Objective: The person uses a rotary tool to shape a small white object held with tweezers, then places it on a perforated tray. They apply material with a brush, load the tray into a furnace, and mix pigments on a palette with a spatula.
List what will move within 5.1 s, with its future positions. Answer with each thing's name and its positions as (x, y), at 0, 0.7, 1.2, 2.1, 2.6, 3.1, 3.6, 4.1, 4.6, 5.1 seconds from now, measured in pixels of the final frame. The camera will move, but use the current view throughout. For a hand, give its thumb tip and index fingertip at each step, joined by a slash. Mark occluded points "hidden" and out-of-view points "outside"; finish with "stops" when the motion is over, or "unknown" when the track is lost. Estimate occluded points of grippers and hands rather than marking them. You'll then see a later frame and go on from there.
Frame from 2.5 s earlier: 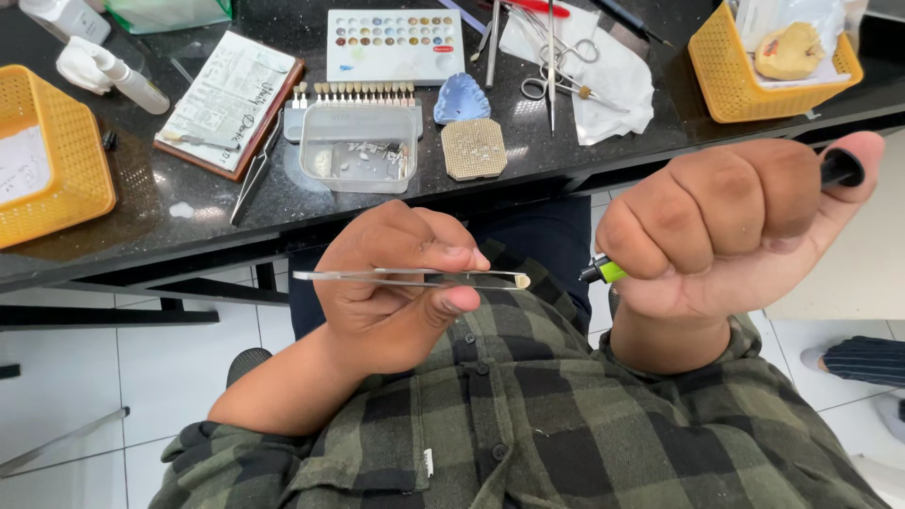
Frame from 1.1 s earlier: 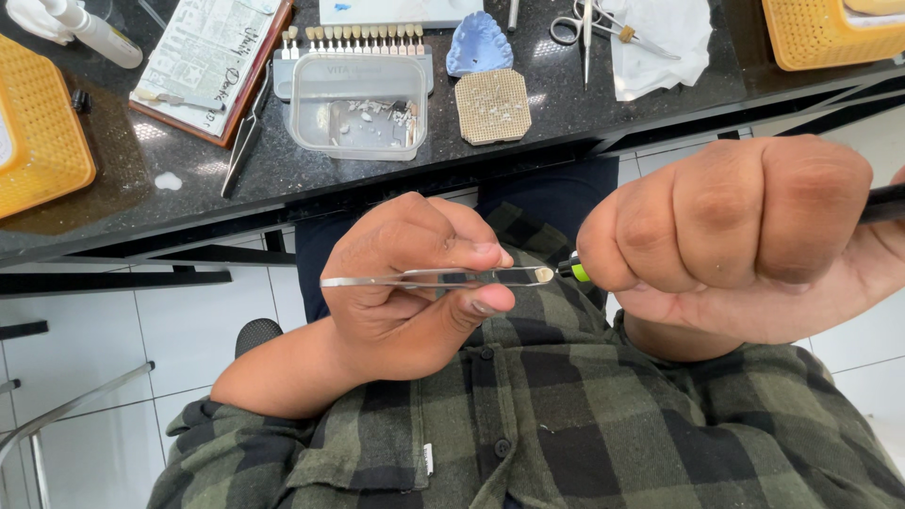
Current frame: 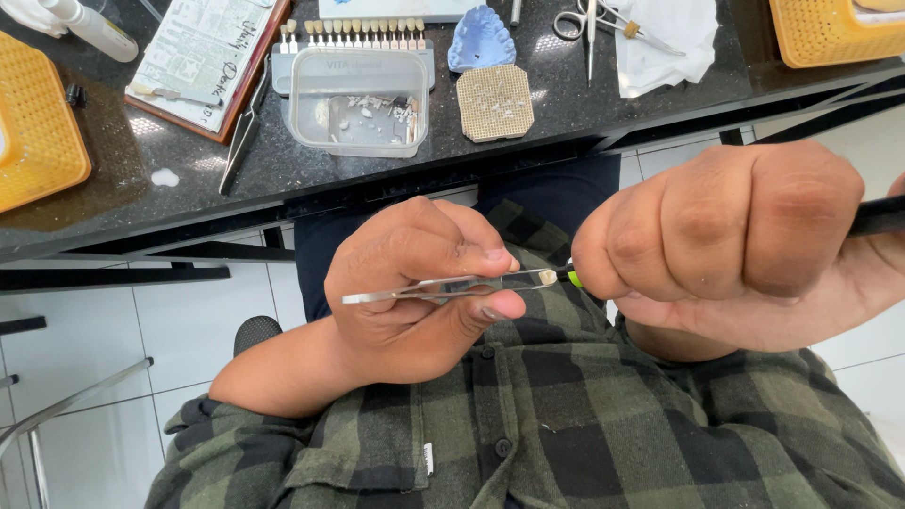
curved metal tweezers: (450, 287) (455, 294) (458, 294) (459, 299) (461, 303) (463, 304) (467, 305) (463, 302) (447, 297) (440, 291)
small white dental crown: (547, 277) (550, 279) (551, 282) (555, 285) (558, 287) (559, 288) (560, 288) (561, 285) stops
black and green syringe-like tool: (728, 245) (729, 250) (731, 250) (736, 252) (740, 257) (742, 257) (746, 259) (750, 258) (755, 261) (762, 265)
left hand: (519, 315)/(497, 262) (526, 320)/(499, 266) (530, 322)/(503, 269) (530, 327)/(502, 273) (534, 332)/(502, 277) (541, 335)/(509, 276) (544, 336)/(512, 276) (541, 331)/(509, 271) (530, 323)/(502, 273) (522, 319)/(497, 268)
right hand: outside/(784, 286) outside/(787, 294) outside/(787, 296) outside/(793, 293) outside/(803, 296) outside/(810, 295) outside/(812, 298) outside/(831, 298) outside/(841, 297) outside/(855, 305)

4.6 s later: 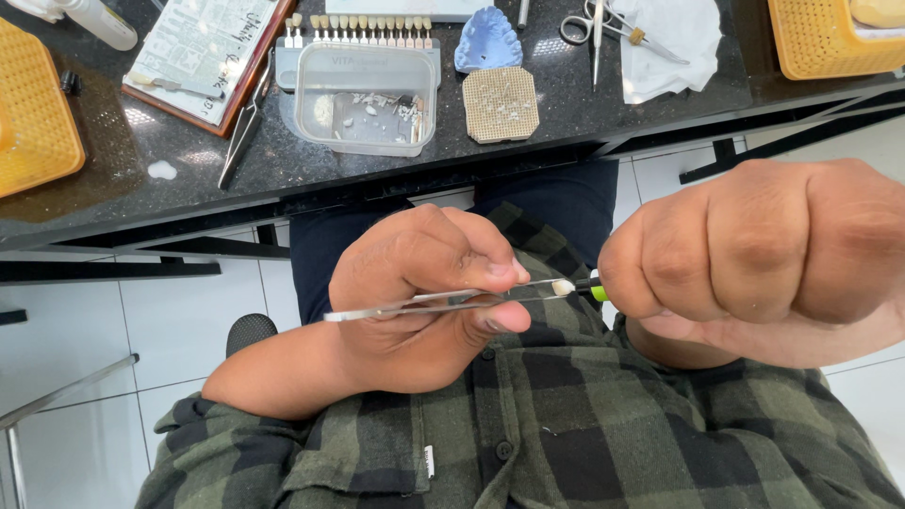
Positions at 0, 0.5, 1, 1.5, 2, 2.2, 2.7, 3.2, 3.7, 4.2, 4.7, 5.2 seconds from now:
curved metal tweezers: (445, 300) (438, 293) (429, 281) (423, 273) (420, 264) (415, 261) (381, 245) (100, 133) (249, 109) (290, 121) (301, 129) (299, 136)
small white dental crown: (563, 287) (565, 287) (567, 287) (567, 284) (568, 281) (567, 280) (553, 266) (364, 114) (454, 139) (471, 149) (483, 156) (485, 161)
black and green syringe-like tool: (749, 269) (755, 273) (760, 275) (762, 274) (764, 271) (765, 269) (776, 231) outside (558, 22) (551, 45) stops
left hand: (528, 327)/(501, 276) (521, 322)/(496, 271) (504, 312)/(483, 265) (499, 300)/(479, 258) (493, 295)/(475, 262) (490, 292)/(469, 255) (456, 278)/(429, 239) (200, 151)/(180, 117) (322, 139)/(311, 110) (361, 148)/(346, 121) (377, 156)/(355, 131) (382, 165)/(359, 138)
right hand: outside/(829, 305) outside/(842, 313) outside/(850, 319) outside/(858, 322) outside/(860, 317) outside/(851, 314) outside/(868, 279) (590, 8)/outside (546, 33)/outside (523, 83)/(527, 64) (530, 69)/(532, 60) (523, 75)/(525, 66)

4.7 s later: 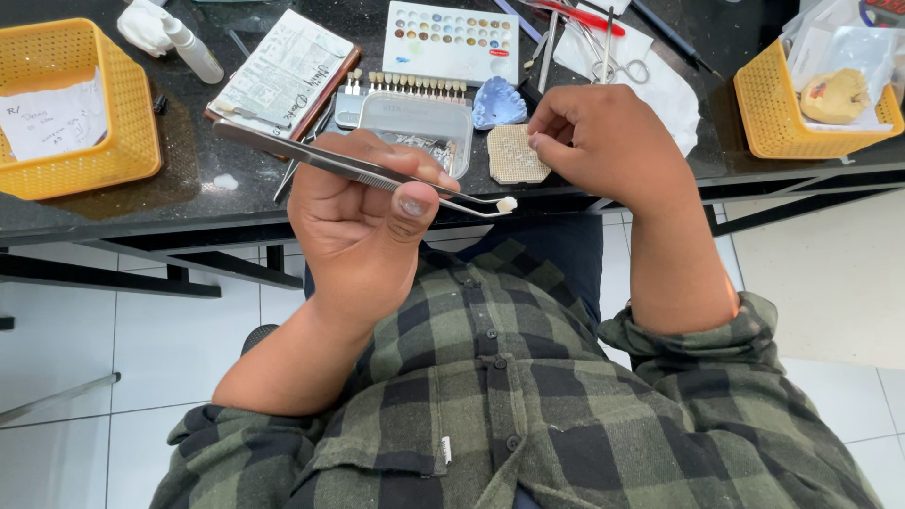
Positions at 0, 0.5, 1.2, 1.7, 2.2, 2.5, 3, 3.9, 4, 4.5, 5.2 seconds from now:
curved metal tweezers: (359, 171) (358, 177) (381, 169) (449, 214) (483, 231) (510, 227) (574, 203) (577, 209) (586, 215) (594, 171) (591, 159)
small white dental crown: (506, 205) (509, 209) (519, 199) (563, 188) (583, 188) (600, 168) (664, 152) (586, 178) (598, 175) (536, 137) (533, 137)
left hand: (420, 198)/(401, 176) (424, 205)/(404, 183) (434, 190)/(414, 172) (478, 226)/(457, 202) (510, 242)/(490, 228) (526, 241)/(511, 216) (545, 239)/(544, 195) (547, 250)/(542, 216) (534, 232)/(524, 181) (506, 201)/(510, 169) (518, 213)/(525, 176)
right hand: (538, 140)/(540, 133) (531, 145)/(533, 137) (529, 144)/(529, 124) (524, 227)/(512, 197) (530, 231)/(510, 208) (550, 220)/(530, 201) (603, 195)/(596, 178) (561, 230)/(561, 218) (577, 223)/(579, 211) (576, 174)/(582, 161) (579, 162)/(586, 150)

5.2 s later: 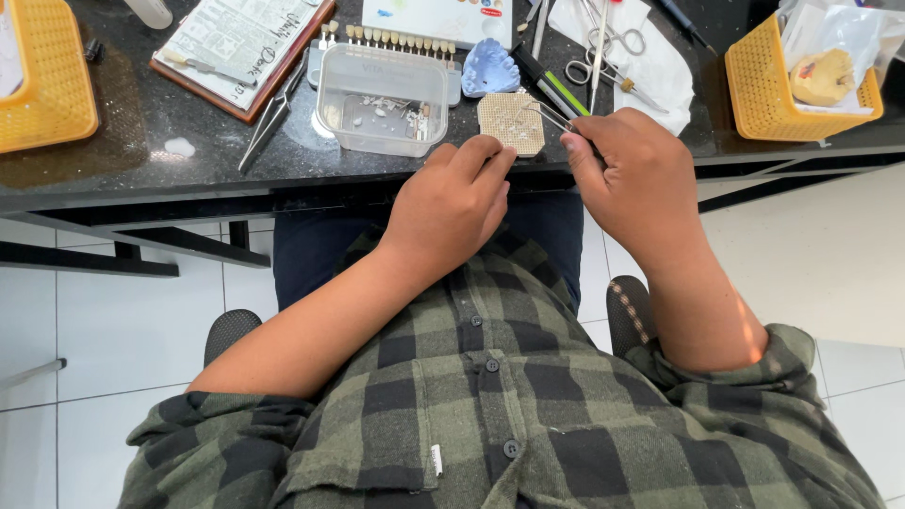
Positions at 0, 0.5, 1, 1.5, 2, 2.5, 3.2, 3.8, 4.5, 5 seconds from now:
curved metal tweezers: (581, 136) (582, 140) (580, 139) (580, 139) (578, 141) (576, 143) (574, 146) (582, 151) (584, 26) (547, 48)
small white dental crown: (522, 109) (521, 111) (519, 112) (520, 112) (518, 113) (518, 115) (516, 119) (516, 122) (505, 140) (519, 155)
beige perforated tray: (511, 124) (511, 124) (511, 124) (511, 124) (511, 124) (511, 124) (511, 124) (511, 124) (501, 147) (518, 157)
left hand: (502, 191)/(511, 152) (499, 194)/(509, 153) (498, 194)/(508, 152) (500, 194)/(509, 153) (498, 194)/(508, 153) (500, 195)/(509, 154) (498, 196)/(507, 155) (497, 197)/(507, 157) (472, 197)/(492, 172) (471, 212)/(500, 189)
right hand: (568, 139)/(576, 126) (564, 140)/(572, 127) (565, 141)/(571, 129) (564, 141)/(571, 131) (560, 142)/(568, 130) (558, 146)/(565, 137) (554, 151)/(564, 138) (563, 147)/(576, 132) (577, 43)/(582, 13) (570, 158)/(555, 150)

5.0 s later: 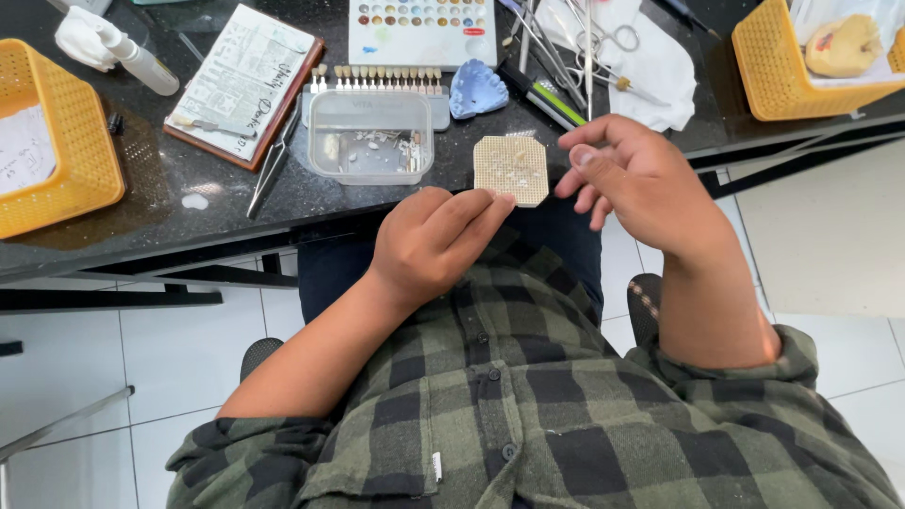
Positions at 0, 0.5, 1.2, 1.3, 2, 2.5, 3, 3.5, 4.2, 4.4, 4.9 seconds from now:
small white dental crown: (522, 161) (530, 189) (495, 232) (481, 225) (496, 258) (491, 237) (520, 263) (521, 271) (510, 273) (495, 272) (498, 249)
beige perforated tray: (511, 171) (516, 204) (495, 247) (483, 242) (492, 270) (482, 249) (509, 267) (507, 271) (500, 276) (487, 275) (493, 253)
thin white-handled brush: (588, 57) (588, 57) (588, 57) (588, 57) outside outside outside outside outside outside (704, 209)
left hand: (481, 221)/(507, 197) (486, 253)/(512, 245) (503, 305)/(480, 181) (495, 301)/(466, 174) (503, 332)/(483, 205) (495, 307)/(478, 188) (516, 323)/(512, 212) (518, 340)/(508, 218) (505, 348)/(479, 248) (494, 347)/(473, 240) (501, 315)/(478, 218)
right hand: (580, 154)/(565, 147) (571, 211)/(542, 163) (637, 95)/(619, 87) (601, 46)/(626, 72) outside/(581, 4) unknown

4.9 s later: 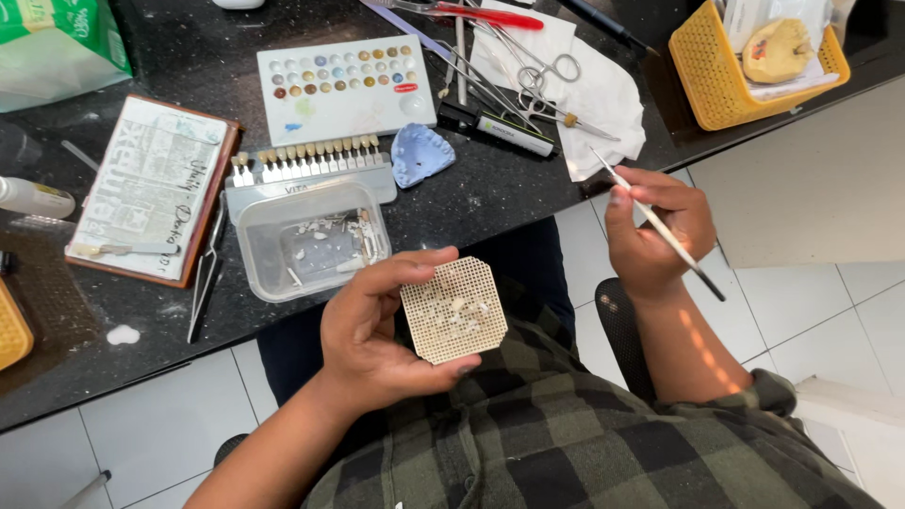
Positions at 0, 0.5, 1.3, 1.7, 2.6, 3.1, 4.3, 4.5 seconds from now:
small white dental crown: (458, 303) (451, 290) (444, 293) (446, 298) (438, 310) (439, 309) (392, 363) (387, 366)
beige perforated tray: (454, 310) (447, 295) (440, 297) (442, 301) (435, 316) (437, 317) (381, 390) (376, 392)
thin white-handled brush: (658, 225) (607, 220) (596, 227) (596, 231) (600, 217) (604, 217) (644, 392) (630, 412)
left hand: (473, 362)/(432, 269) (465, 341)/(427, 261) (460, 343)/(419, 264) (462, 350)/(423, 270) (455, 370)/(412, 280) (458, 374)/(412, 278) (415, 450)/(338, 328) (409, 456)/(332, 325)
right hand: (617, 184)/(644, 189) (575, 181)/(589, 186) (569, 190)/(577, 196) (569, 197)/(578, 201) (570, 176)/(586, 182) (576, 181)/(590, 185) (536, 379)/(549, 384) (534, 392)/(555, 405)

